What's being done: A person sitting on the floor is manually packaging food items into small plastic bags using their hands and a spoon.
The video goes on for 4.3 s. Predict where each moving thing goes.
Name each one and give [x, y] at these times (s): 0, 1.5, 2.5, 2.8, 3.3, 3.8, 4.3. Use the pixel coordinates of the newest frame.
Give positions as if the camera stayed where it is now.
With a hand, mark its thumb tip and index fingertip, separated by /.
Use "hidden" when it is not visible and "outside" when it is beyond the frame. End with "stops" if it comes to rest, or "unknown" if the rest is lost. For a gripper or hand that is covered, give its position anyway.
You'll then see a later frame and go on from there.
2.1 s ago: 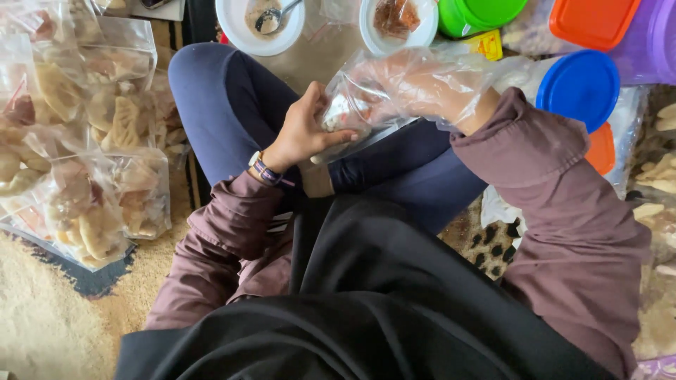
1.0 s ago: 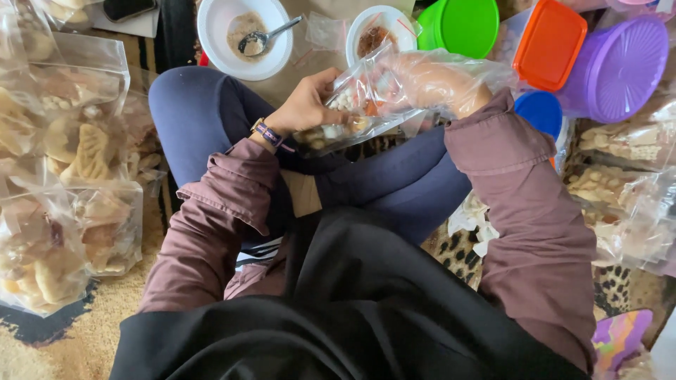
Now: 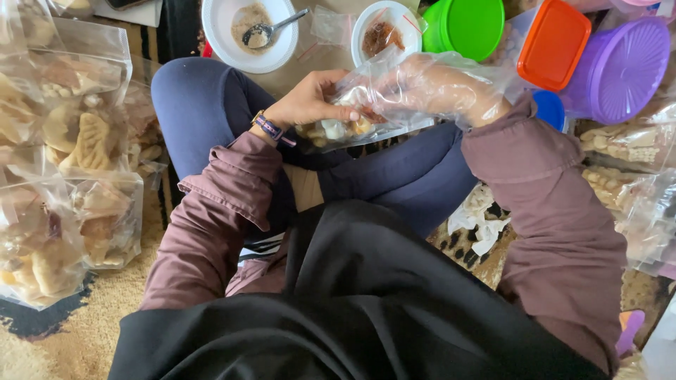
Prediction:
left hand: [357, 116]/[362, 97] [363, 103]/[363, 108] [361, 114]/[367, 107] stops
right hand: [375, 104]/[380, 102] [370, 110]/[355, 121] [397, 108]/[395, 122] [393, 102]/[381, 88] [389, 96]/[394, 90] [387, 105]/[388, 90] [381, 122]/[394, 116]

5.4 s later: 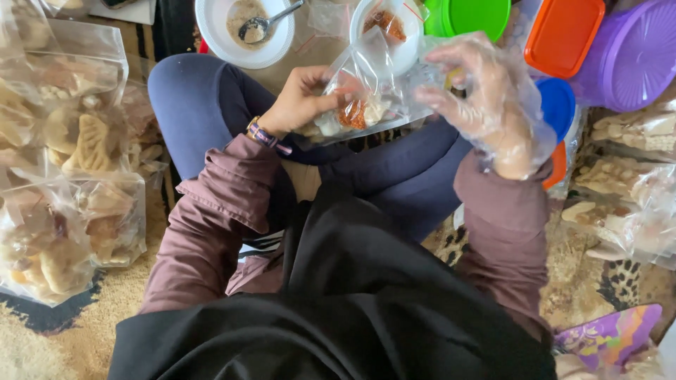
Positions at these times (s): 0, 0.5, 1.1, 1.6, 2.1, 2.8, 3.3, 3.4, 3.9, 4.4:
clear zip pouch of snacks with a red seasoning sachet: [364, 101] [377, 138] [378, 150] [366, 146] [360, 149] [359, 155] [361, 156] stops
left hand: [351, 96]/[352, 91] [379, 149]/[373, 138] [378, 135]/[372, 136] [362, 127]/[357, 130] [358, 134]/[356, 131] [351, 136]/[350, 133] [352, 137]/[350, 134] [354, 138]/[352, 136] [359, 141]/[358, 137] [359, 143]/[358, 140]
right hand: [417, 96]/[428, 65] [394, 129]/[401, 118] [407, 134]/[405, 127] [402, 139]/[407, 139] [399, 140]/[401, 138] [404, 144]/[409, 140] [404, 145]/[408, 140] [401, 145]/[406, 140] [389, 148]/[395, 147] [385, 146]/[392, 147]

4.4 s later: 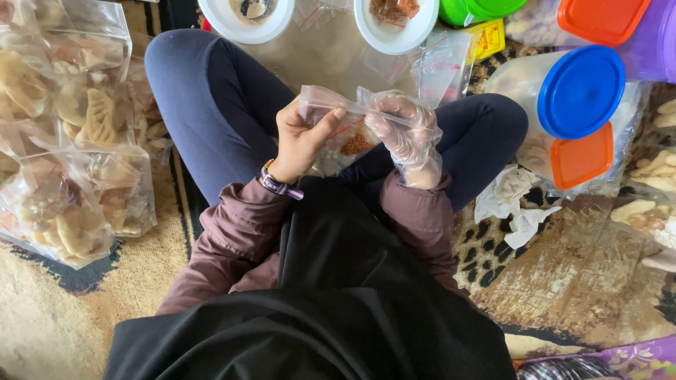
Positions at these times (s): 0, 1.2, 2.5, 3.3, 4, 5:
clear zip pouch of snacks with a red seasoning sachet: [349, 130] [343, 137] [346, 135] [349, 135] [368, 107] [373, 76]
left hand: [344, 111]/[343, 108] [324, 111]/[322, 117] [346, 122]/[344, 123] [351, 121]/[349, 120] [345, 85]/[351, 94] [352, 50]/[360, 56]
right hand: [368, 112]/[378, 115] [366, 125]/[374, 121] [358, 123]/[369, 122] [365, 111]/[375, 117] [407, 109]/[405, 88] [379, 68]/[392, 52]

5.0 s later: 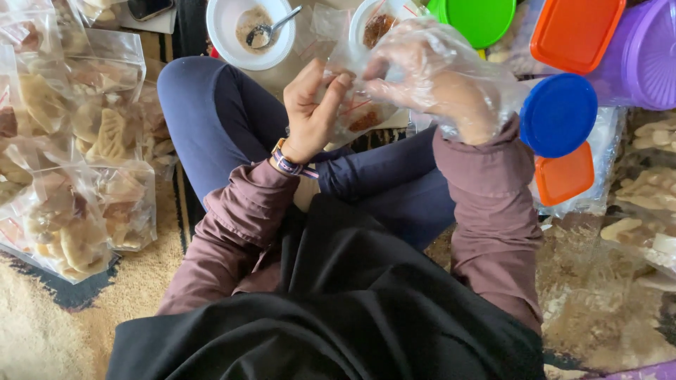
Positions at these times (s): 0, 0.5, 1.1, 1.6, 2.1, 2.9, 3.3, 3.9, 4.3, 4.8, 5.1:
clear zip pouch of snacks with a red seasoning sachet: [359, 97] [344, 85] [337, 84] [332, 78] [324, 68] [345, 55] [345, 49] [325, 28] [331, 22] [322, 31] [316, 33]
left hand: [339, 75]/[347, 80] [312, 64]/[323, 77] [283, 48]/[298, 43] [328, 86]/[323, 74] [323, 75]/[320, 74] [344, 106]/[336, 74] [346, 105]/[338, 71] [333, 97]/[316, 51] [332, 90]/[321, 53] [335, 91]/[323, 66] [332, 95]/[315, 57]
right hand: [365, 91]/[376, 77] [391, 73]/[400, 73] [365, 78]/[314, 93] [348, 104]/[343, 75] [326, 121]/[358, 73] [331, 87]/[356, 63] [335, 95]/[364, 73] [332, 93]/[354, 57] [341, 92]/[351, 53] [337, 104]/[351, 72] [328, 109]/[347, 69]

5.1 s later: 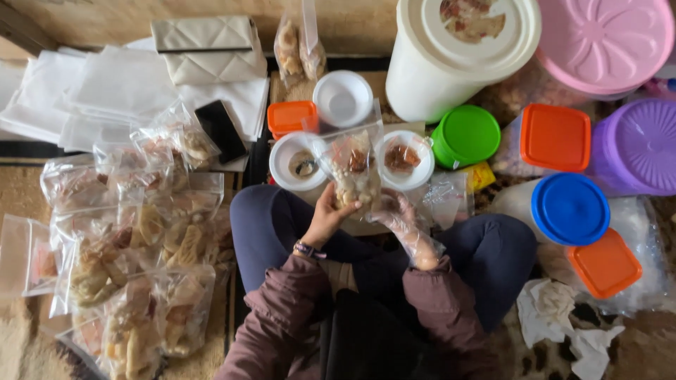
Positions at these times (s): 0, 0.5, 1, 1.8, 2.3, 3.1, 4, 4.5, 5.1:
clear zip pouch of snacks with a red seasoning sachet: [351, 164] [276, 135] [58, 220] [113, 162] [128, 152] [129, 146] stops
left hand: [365, 205]/[351, 180] [298, 177]/[270, 154] [114, 237]/[74, 239] [100, 161]/[76, 152] [143, 139]/[120, 145] [171, 138]/[131, 123] [347, 220]/[348, 202] [349, 193]/[349, 178] [363, 170]/[362, 146]
right hand: [363, 216]/[376, 185] [377, 203]/[385, 179] [378, 205]/[377, 186] [373, 207]/[374, 192] [369, 208]/[367, 192] [366, 207]/[364, 192] [477, 204]/[488, 176] [535, 180]/[546, 173] [432, 177]/[437, 168]

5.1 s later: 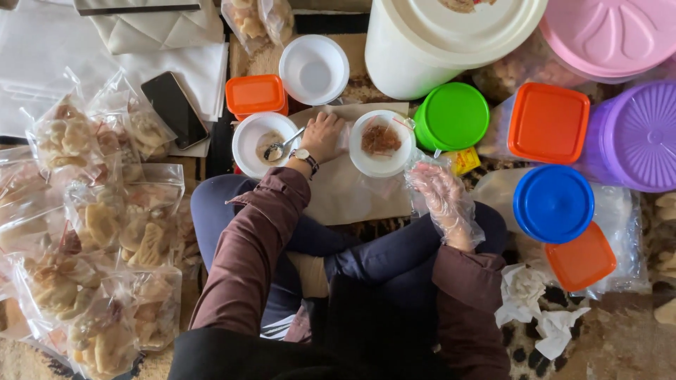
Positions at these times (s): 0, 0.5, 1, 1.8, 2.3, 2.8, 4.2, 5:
small empty clear zip bag: [338, 133] [340, 127] [338, 112] [333, 133] [327, 154] [286, 163] [240, 128] [245, 130]
metal spoon: [282, 145] [282, 145] [282, 145] [282, 145] [282, 145] [282, 145] [264, 147] [263, 147]
left hand: [343, 153]/[342, 126] [346, 141]/[341, 120] [350, 124]/[337, 99] [342, 140]/[336, 124] [333, 168]/[327, 145] [293, 178]/[282, 157] [248, 131]/[243, 128] [255, 135]/[254, 138]
right hand: [413, 178]/[420, 165] [410, 180]/[409, 167] [403, 183]/[404, 169] [365, 172]/[368, 153] [323, 153]/[325, 150] [286, 162]/[291, 159] [272, 137]/[275, 131] [264, 148]/[264, 143]

